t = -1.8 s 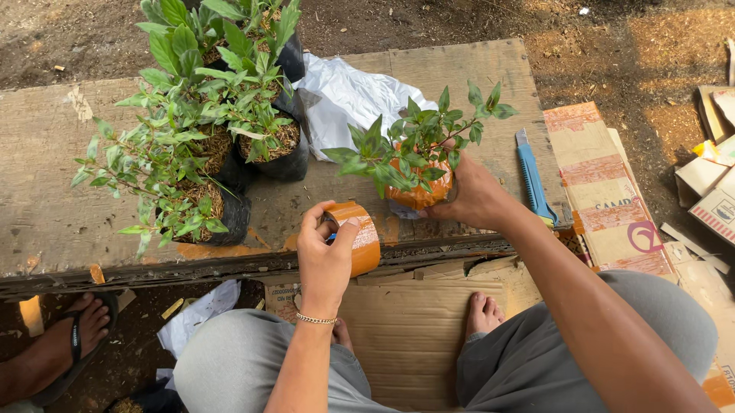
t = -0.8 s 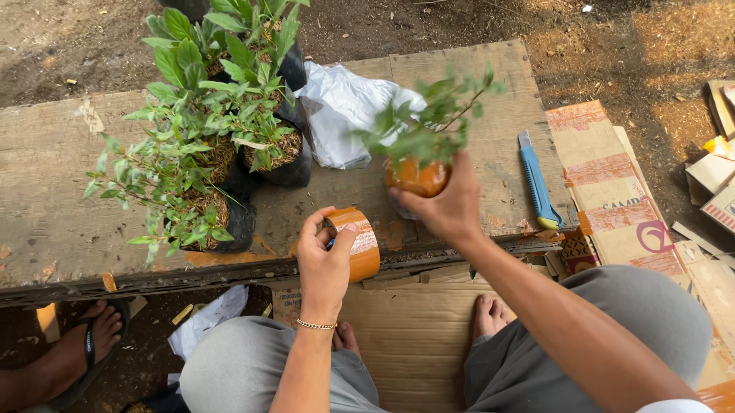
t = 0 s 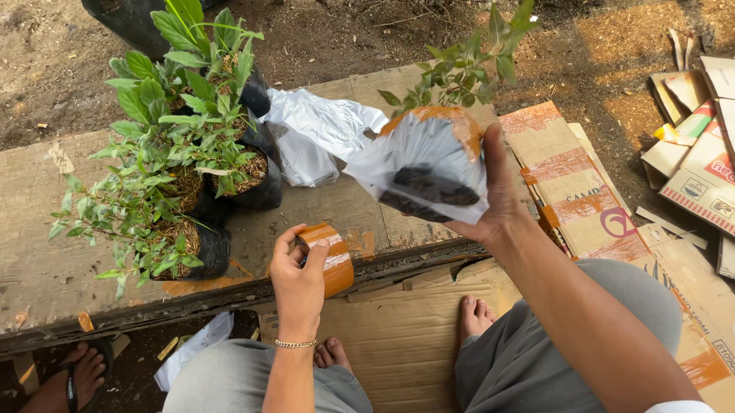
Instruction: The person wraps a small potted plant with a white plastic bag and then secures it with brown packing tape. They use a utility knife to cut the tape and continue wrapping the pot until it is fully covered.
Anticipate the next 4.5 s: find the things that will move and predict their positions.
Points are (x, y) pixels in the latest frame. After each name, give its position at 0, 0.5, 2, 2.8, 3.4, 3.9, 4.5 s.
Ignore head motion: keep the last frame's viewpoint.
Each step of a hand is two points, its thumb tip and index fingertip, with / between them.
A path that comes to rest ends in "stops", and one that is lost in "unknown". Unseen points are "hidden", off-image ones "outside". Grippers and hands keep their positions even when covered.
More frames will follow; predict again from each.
small potted plant wrapped in white plastic: (427, 155) (403, 192) (421, 193) stops
roll of brown packing tape: (327, 259) (326, 259) (429, 258) (438, 277) (433, 253) (437, 253) (431, 251)
left hand: (323, 242)/(307, 225) (322, 243)/(306, 224) (413, 227)/(405, 216) (418, 206)/(414, 205) (418, 175)/(397, 171) (420, 181)/(400, 179) (430, 180)/(437, 182)
right hand: (500, 127)/(419, 133) (427, 184)/(406, 180) (437, 303)/(438, 266) (439, 293)/(447, 284) (433, 256)/(427, 239) (435, 243)/(431, 238) (426, 244)/(425, 235)

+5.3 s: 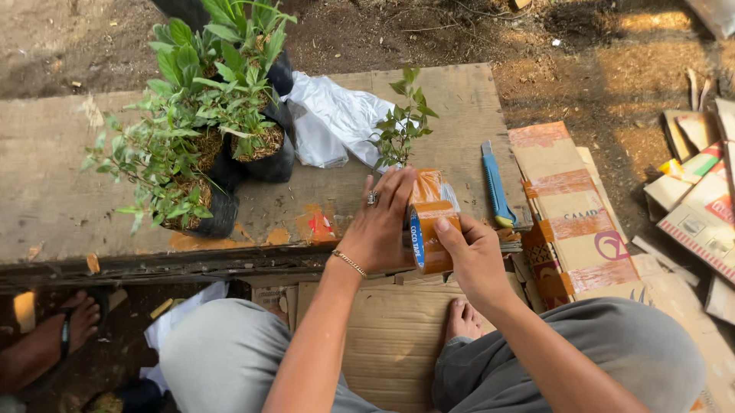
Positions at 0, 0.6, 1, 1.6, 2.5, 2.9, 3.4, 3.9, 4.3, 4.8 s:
small potted plant wrapped in white plastic: (420, 189) (426, 193) (425, 194) (418, 189) (418, 189) (418, 189) (398, 194) (401, 186) (415, 185) (415, 185)
roll of brown packing tape: (433, 236) (441, 273) (453, 294) (443, 297) (429, 288) (437, 287) (436, 284) (439, 308) stops
blue utility knife: (496, 185) (496, 185) (496, 185) (496, 185) (496, 185) (496, 185) (496, 185) (496, 185) (507, 179) (473, 255)
left hand: (427, 253)/(409, 171) (429, 228)/(412, 169) (435, 225)/(414, 170) (427, 226)/(456, 193) (417, 264)/(393, 241) (438, 268)/(427, 247) (442, 267)/(432, 244) (442, 280)/(440, 268) (444, 295)/(441, 272) (439, 286)/(437, 271)
right hand: (442, 221)/(427, 224) (439, 260)/(433, 257) (448, 289)/(446, 285) (444, 294)/(439, 288) (442, 277)/(425, 271) (470, 230)/(479, 221) (386, 195)/(383, 167) (386, 196)/(386, 163) (506, 190)/(518, 178) (491, 261)/(489, 245)

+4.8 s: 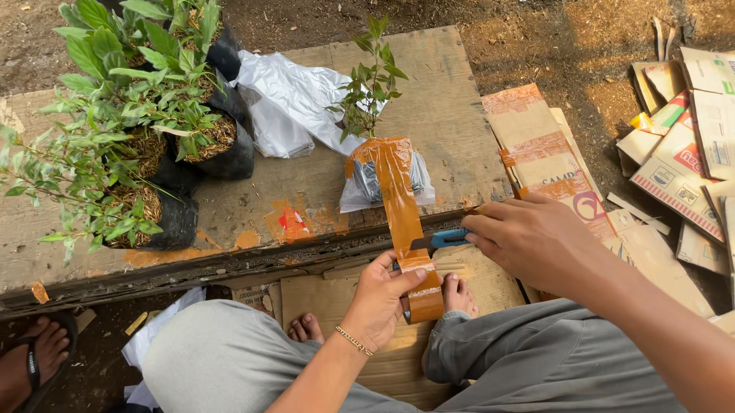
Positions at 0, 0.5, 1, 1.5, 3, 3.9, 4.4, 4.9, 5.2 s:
small potted plant wrapped in white plastic: (386, 169) (386, 169) (386, 169) (384, 168) (398, 178) (410, 161) stops
roll of brown packing tape: (420, 293) (422, 288) (412, 295) (404, 299) (438, 307) (420, 265) (423, 208) (428, 198) (425, 194)
blue utility knife: (454, 237) (430, 233) (491, 168) (501, 154) hidden hidden hidden hidden hidden
left hand: (422, 270)/(419, 254) (419, 263)/(420, 253) (408, 257)/(420, 256) (402, 263)/(414, 262) (443, 306)/(452, 284) (413, 208)/(403, 200) (411, 140)/(408, 136) (404, 139)/(395, 131) (410, 119)/(402, 116)
right hand: (472, 241)/(469, 224) (470, 239)/(457, 219) (523, 167)/(506, 159) (403, 211)/(403, 128) (384, 218)/(365, 162) (417, 288)/(417, 273) (423, 189)/(415, 186) (433, 177)/(420, 187) (429, 181)/(422, 190)

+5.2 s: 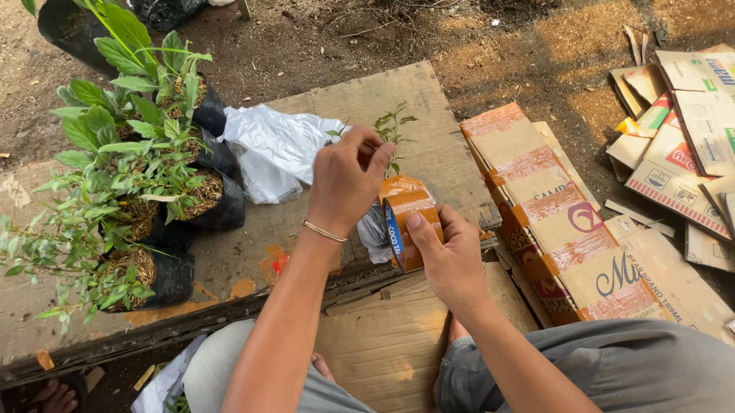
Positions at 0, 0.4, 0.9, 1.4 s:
small potted plant wrapped in white plastic: (385, 198) (385, 198) (392, 187) (407, 206)
roll of brown packing tape: (411, 227) (412, 226) (411, 223) (423, 277)
left hand: (390, 156)/(383, 153) (362, 169)/(378, 155) (418, 234)/(388, 168) (416, 225)/(395, 176)
right hand: (413, 215)/(409, 222) (416, 213)/(410, 223) (417, 210)/(402, 220) (426, 259)/(418, 268)

